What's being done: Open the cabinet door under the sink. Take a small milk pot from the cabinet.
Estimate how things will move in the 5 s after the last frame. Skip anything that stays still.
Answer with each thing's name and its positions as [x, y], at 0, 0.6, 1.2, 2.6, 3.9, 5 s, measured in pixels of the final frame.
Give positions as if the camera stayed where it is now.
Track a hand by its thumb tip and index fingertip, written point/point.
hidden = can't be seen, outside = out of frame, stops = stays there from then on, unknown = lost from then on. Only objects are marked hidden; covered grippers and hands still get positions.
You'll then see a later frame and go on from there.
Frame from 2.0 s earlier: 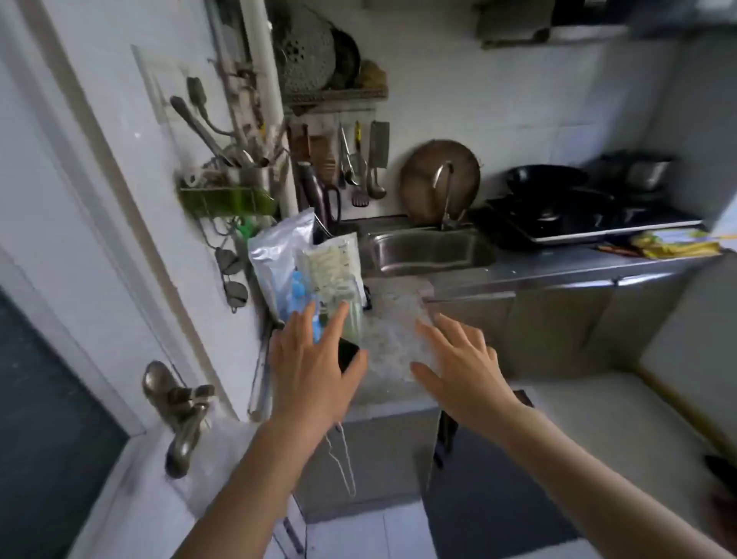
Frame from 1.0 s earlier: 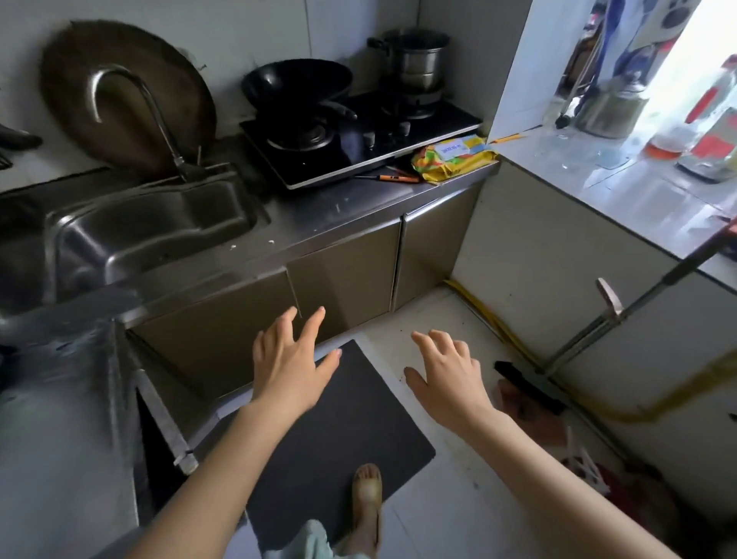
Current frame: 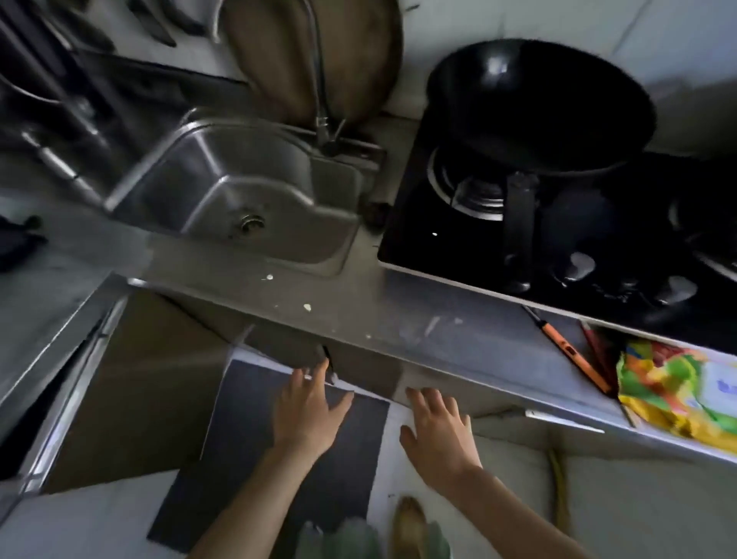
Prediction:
steel cabinet door with utensil rack: [276, 338] [258, 327] [249, 335] [153, 374] [114, 380] [114, 380]
left hand: [351, 385]/[324, 353] [295, 338]/[293, 334] [282, 352]/[283, 354] [134, 464]/[108, 433] [212, 361]/[216, 341] [281, 334]/[276, 316]
right hand: [405, 423]/[408, 388] [346, 389]/[347, 368] [335, 386]/[335, 361] [282, 420]/[278, 397] [255, 363]/[262, 343] [300, 318]/[301, 298]

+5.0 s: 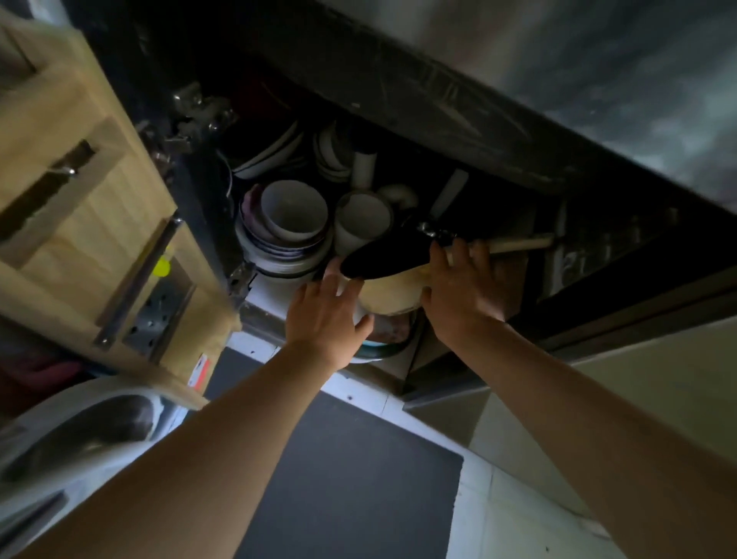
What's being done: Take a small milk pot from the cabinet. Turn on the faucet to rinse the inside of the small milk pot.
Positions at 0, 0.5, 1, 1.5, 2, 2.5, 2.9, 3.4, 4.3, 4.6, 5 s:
small cream milk pot: [391, 274] [388, 277] [381, 277] [370, 287] [359, 330] [230, 444] hidden hidden outside outside outside
left hand: [370, 311]/[359, 270] [345, 323]/[327, 282] [337, 342]/[312, 299] [328, 370]/[301, 321] [369, 430]/[329, 405] unknown
right hand: [428, 282]/[435, 238] [463, 278]/[464, 250] [432, 303]/[449, 297] [386, 369]/[411, 364] [375, 535]/[402, 483] unknown

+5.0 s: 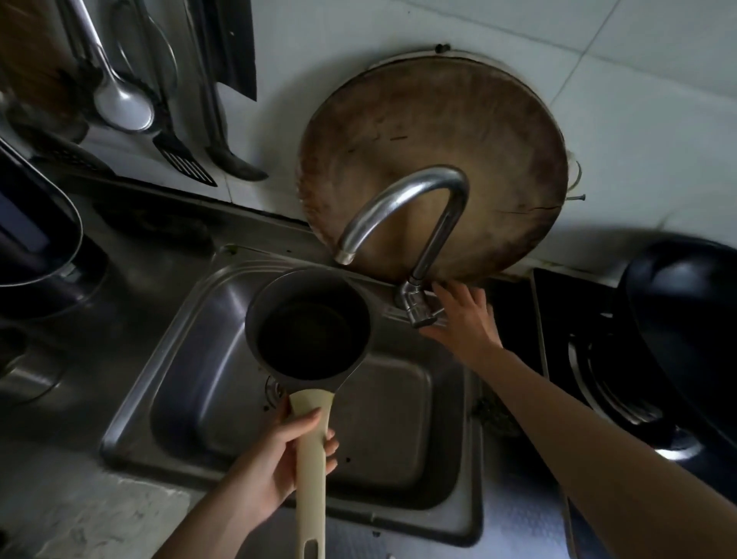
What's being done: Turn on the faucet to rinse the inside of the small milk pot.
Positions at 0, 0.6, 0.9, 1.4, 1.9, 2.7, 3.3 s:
small cream milk pot: [310, 326] [318, 324] [326, 319] [327, 316] [335, 324] [355, 323] [341, 332]
left hand: [329, 427]/[331, 403] [312, 401]/[314, 423] [320, 397]/[317, 407] [331, 388]/[320, 409] [331, 393]/[334, 414] [347, 396]/[340, 387] [298, 397]/[296, 343]
right hand: [422, 329]/[436, 285] [425, 315]/[433, 302] [426, 316]/[435, 312] [431, 316]/[436, 311] [427, 323]/[435, 292] [449, 360]/[459, 319] [450, 381]/[463, 338]

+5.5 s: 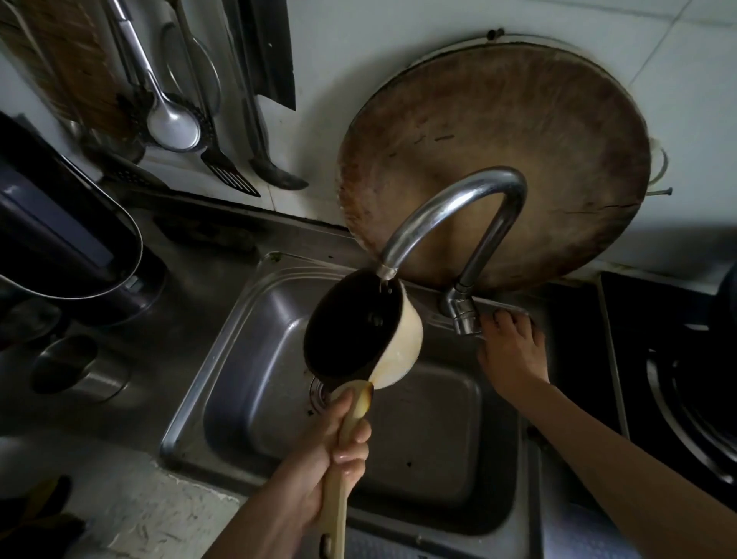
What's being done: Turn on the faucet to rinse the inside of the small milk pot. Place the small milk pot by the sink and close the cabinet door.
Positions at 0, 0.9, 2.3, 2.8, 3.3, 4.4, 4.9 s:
small cream milk pot: [363, 331] [346, 344] hidden hidden [345, 399] outside outside
chrome faucet lever: [487, 326] [487, 326] [482, 314] [488, 316] [503, 326] stops
left hand: [356, 392]/[359, 424] [316, 392]/[303, 356] unknown
right hand: [480, 345]/[485, 313] [482, 336]/[485, 320] [484, 324]/[476, 307] [483, 326]/[473, 304] [498, 363]/[515, 327] outside outside

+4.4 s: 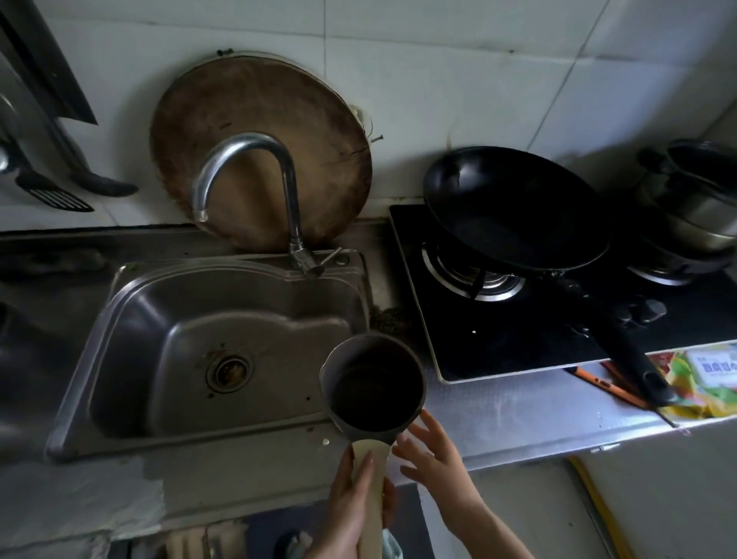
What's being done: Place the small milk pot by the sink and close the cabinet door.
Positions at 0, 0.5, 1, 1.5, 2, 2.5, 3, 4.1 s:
steel cabinet door with utensil rack: [155, 545] [155, 545] [155, 545] [155, 545] [155, 545] outside outside [308, 540]
small cream milk pot: [372, 385] [390, 392] stops
left hand: [371, 454]/[369, 441] [401, 465]/[401, 462] [411, 463]/[402, 462] [355, 536]/[334, 516] outside outside outside outside/[297, 520]
right hand: [395, 439]/[414, 404] [426, 447]/[433, 402] [430, 454]/[440, 416] [447, 489]/[444, 457] outside outside outside outside/[358, 507]

